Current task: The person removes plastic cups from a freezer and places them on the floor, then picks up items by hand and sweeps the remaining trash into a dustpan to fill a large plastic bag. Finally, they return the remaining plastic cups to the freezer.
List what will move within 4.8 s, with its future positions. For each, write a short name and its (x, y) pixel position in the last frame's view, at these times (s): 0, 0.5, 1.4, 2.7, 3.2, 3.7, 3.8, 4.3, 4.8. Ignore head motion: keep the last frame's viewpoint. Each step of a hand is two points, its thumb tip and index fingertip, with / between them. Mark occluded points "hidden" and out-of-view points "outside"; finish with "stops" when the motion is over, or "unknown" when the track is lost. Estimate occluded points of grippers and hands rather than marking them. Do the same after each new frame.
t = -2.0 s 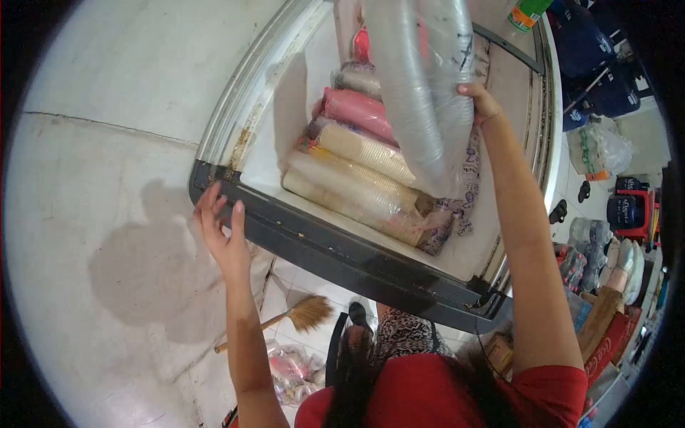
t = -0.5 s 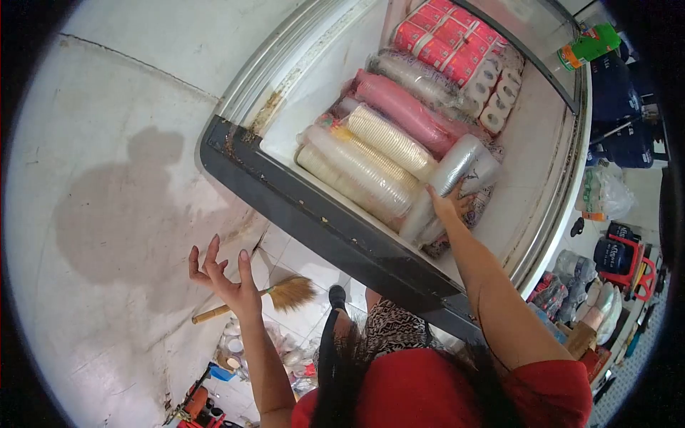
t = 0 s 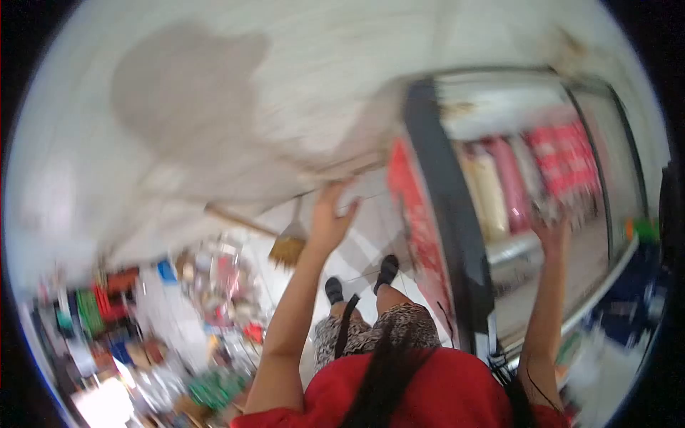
straw broom: (262, 231) (262, 231) (262, 234) (239, 375) (237, 357) (232, 366) (249, 371) (219, 349) (236, 358)
left hand: (356, 201)/(351, 179) (266, 328)/(268, 330) (287, 367)/(284, 370) (290, 366)/(295, 366) (275, 347)/(281, 348) (264, 352)/(270, 352) (264, 350)/(271, 350) (276, 356)/(282, 358) (314, 405)/(314, 407)
right hand: (565, 208)/(558, 200) (290, 197)/(285, 184) (219, 196)/(220, 208) (224, 371)/(217, 371) (214, 361)/(219, 361) (209, 367)/(209, 361) (221, 374)/(223, 368) (213, 357)/(213, 354) (211, 347)/(211, 344)

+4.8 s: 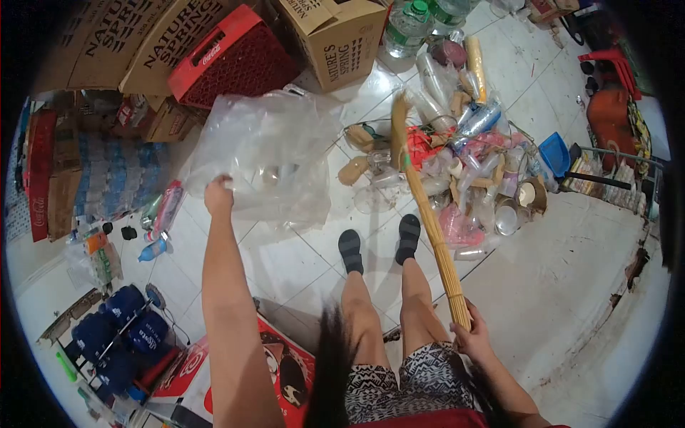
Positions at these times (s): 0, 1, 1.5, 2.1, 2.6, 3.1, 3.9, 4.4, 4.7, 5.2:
straw broom: (420, 198) (360, 186) (290, 208) (406, 220) (349, 143) (373, 194) (330, 99) (330, 99) (330, 99) hidden
large clear plastic bag: (268, 158) (210, 275) (197, 277) (179, 246) (237, 177) (246, 187) (259, 189) (260, 165) (290, 147) (322, 136)
left hand: (224, 188)/(224, 174) (209, 347)/(187, 336) (173, 349)/(152, 342) (112, 283)/(84, 263) (160, 238)/(142, 209) (180, 262)/(164, 227) (231, 266)/(200, 247) (157, 218)/(101, 201) (263, 208)/(231, 190) (336, 170)/(326, 159)
right hand: (453, 326)/(463, 297) (361, 244)/(354, 250) (312, 265)/(315, 253) (417, 307)/(423, 294) (386, 224)/(396, 200) (423, 272)/(423, 243) (409, 211)/(417, 199) (480, 260)/(488, 252) (475, 248)/(480, 247) (461, 227)/(467, 217)

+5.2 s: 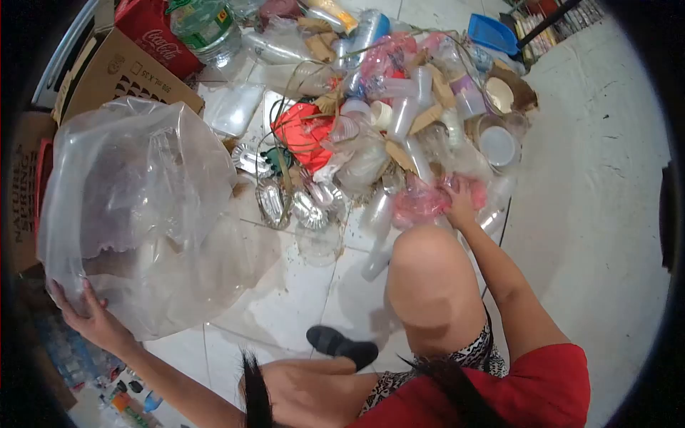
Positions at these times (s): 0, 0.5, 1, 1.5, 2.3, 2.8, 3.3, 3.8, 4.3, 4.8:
large clear plastic bag: (150, 219) (154, 227) (164, 231) (144, 242) (137, 321) (132, 415) (153, 244) (184, 207) (180, 213) (168, 268)
pink plastic wrapper: (433, 200) (456, 152) (446, 152) (420, 176) (370, 285) (154, 228) (191, 241) stops
tall stack of wide clear cups: (420, 163) (420, 163) (424, 183) (467, 97) (279, 198) (123, 256) hidden hidden hidden hidden
stack of clear plastic cups: (467, 163) (467, 163) (467, 163) (467, 163) (467, 163) (467, 163) (467, 163) (474, 163) (512, 146) (155, 262)
left hand: (82, 280)/(54, 275) (71, 289)/(62, 274) (81, 300)/(69, 281) (73, 311)/(58, 297) (75, 318)/(42, 308) unknown
right hand: (444, 204)/(443, 184) (454, 165)/(455, 152) (427, 210)/(439, 173) (516, 138)/(474, 115) (228, 242)/(215, 261) (99, 275)/(106, 271) (446, 144)/(430, 111) (471, 175)/(491, 168) (532, 173)/(525, 148) (167, 269)/(138, 212)

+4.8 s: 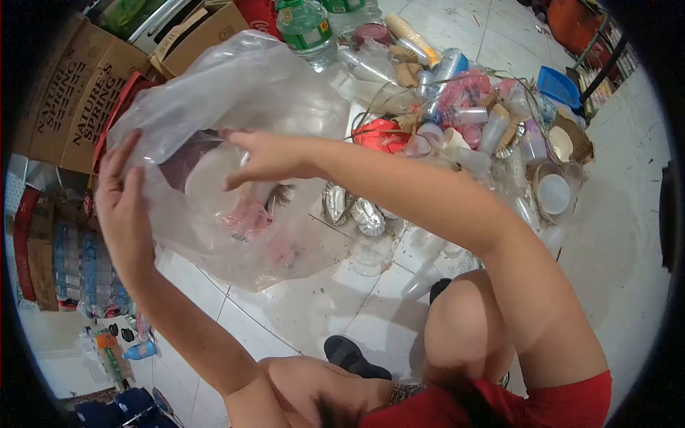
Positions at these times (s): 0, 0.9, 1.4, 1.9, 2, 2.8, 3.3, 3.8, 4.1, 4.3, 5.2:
large clear plastic bag: (236, 171) (259, 168) (301, 164) (275, 159) (260, 158) (208, 196) (221, 163) (253, 139) (250, 140) (243, 144) (198, 198)
short stacks of clear plastic cups: (532, 263) (534, 260) (528, 266) (579, 248) (585, 228) (387, 227) (244, 223) (244, 223) (244, 223) (244, 223) hidden
stack of frosted plastic cups: (492, 132) (492, 132) (492, 132) (492, 132) (492, 132) (492, 132) (492, 132) (489, 135) (511, 166) (527, 152) (215, 201)
left hand: (135, 166)/(136, 133) (121, 190)/(121, 182) (168, 140)/(164, 119) (139, 153)/(138, 136) (130, 164)/(129, 148) (122, 224)/(121, 165) (112, 183)/(95, 166) (158, 158)/(146, 126) (151, 157)/(131, 130) (148, 156)/(131, 123) (102, 189)/(85, 183)
right hand: (230, 181)/(225, 130) (530, 252)/(554, 255) (519, 260)/(548, 240) (539, 268)/(573, 255) (544, 260)/(581, 244) (186, 194)/(199, 171) (428, 165)/(415, 144) (494, 145)/(497, 121) (514, 171)/(524, 168) (535, 161)/(540, 156) (301, 192)/(279, 174)

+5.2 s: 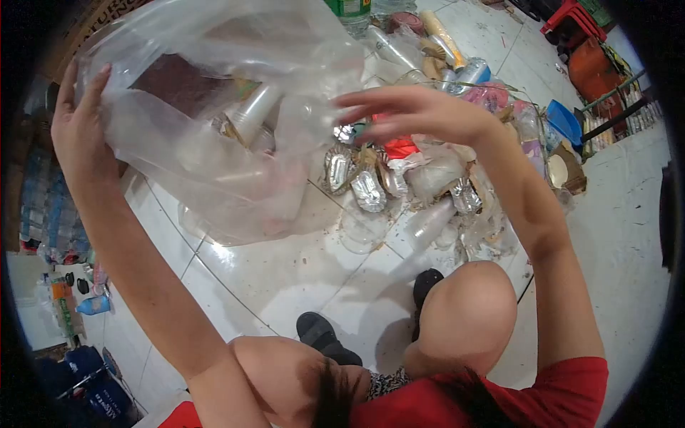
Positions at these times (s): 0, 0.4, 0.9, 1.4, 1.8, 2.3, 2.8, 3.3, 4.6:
large clear plastic bag: (219, 112) (230, 102) (246, 97) (247, 95) (237, 89) (179, 106) (119, 106) (189, 102) (198, 94)
crumpled clear plastic with brown paper tray: (436, 174) (436, 174) (454, 156) (490, 139) (342, 114) hidden hidden hidden hidden
red printed shopping bag: (398, 143) (398, 143) (398, 143) (398, 143) (398, 143) (398, 143) (398, 143) (398, 143) (509, 97)
left hand: (108, 64)/(86, 61) (89, 101)/(84, 77) (100, 82)/(98, 53) (110, 67)/(102, 48) (149, 52)/outside (51, 145)/(54, 105) unknown
right hand: (377, 123)/(341, 103) (426, 224)/(420, 188) (455, 180)/(458, 161) (530, 177)/(515, 162) (420, 85)/(383, 78) (243, 150)/(215, 114) unknown

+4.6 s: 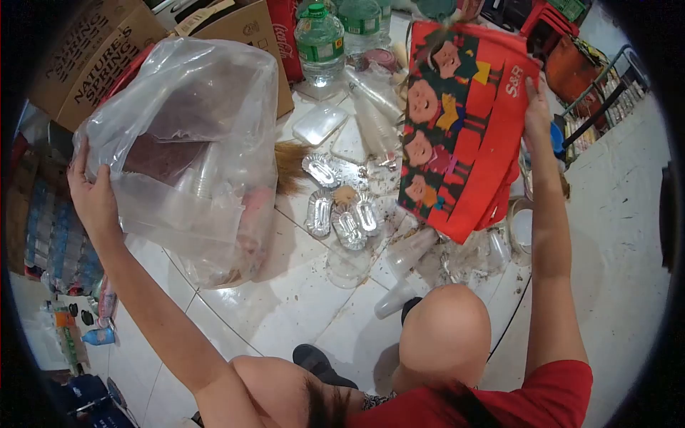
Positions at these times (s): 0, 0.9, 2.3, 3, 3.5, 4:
large clear plastic bag: (187, 160) (171, 182) (166, 186) (104, 202) (136, 203) (171, 192)
red printed shopping bag: (463, 128) (266, 158) (240, 165) (184, 220) (190, 249) (190, 249)
tangled olive-green twine: (380, 128) (380, 128) (380, 128) (380, 128) (380, 128) (319, 104)
left hand: (98, 167)/(87, 136) (138, 170)/(126, 101) (123, 156)/(112, 104) unknown
right hand: (531, 78)/(523, 69) (232, 119)/(227, 107) (262, 183)/(265, 153) (194, 247)/(191, 234) (348, 177)/(343, 135) (344, 69)/(339, 59)

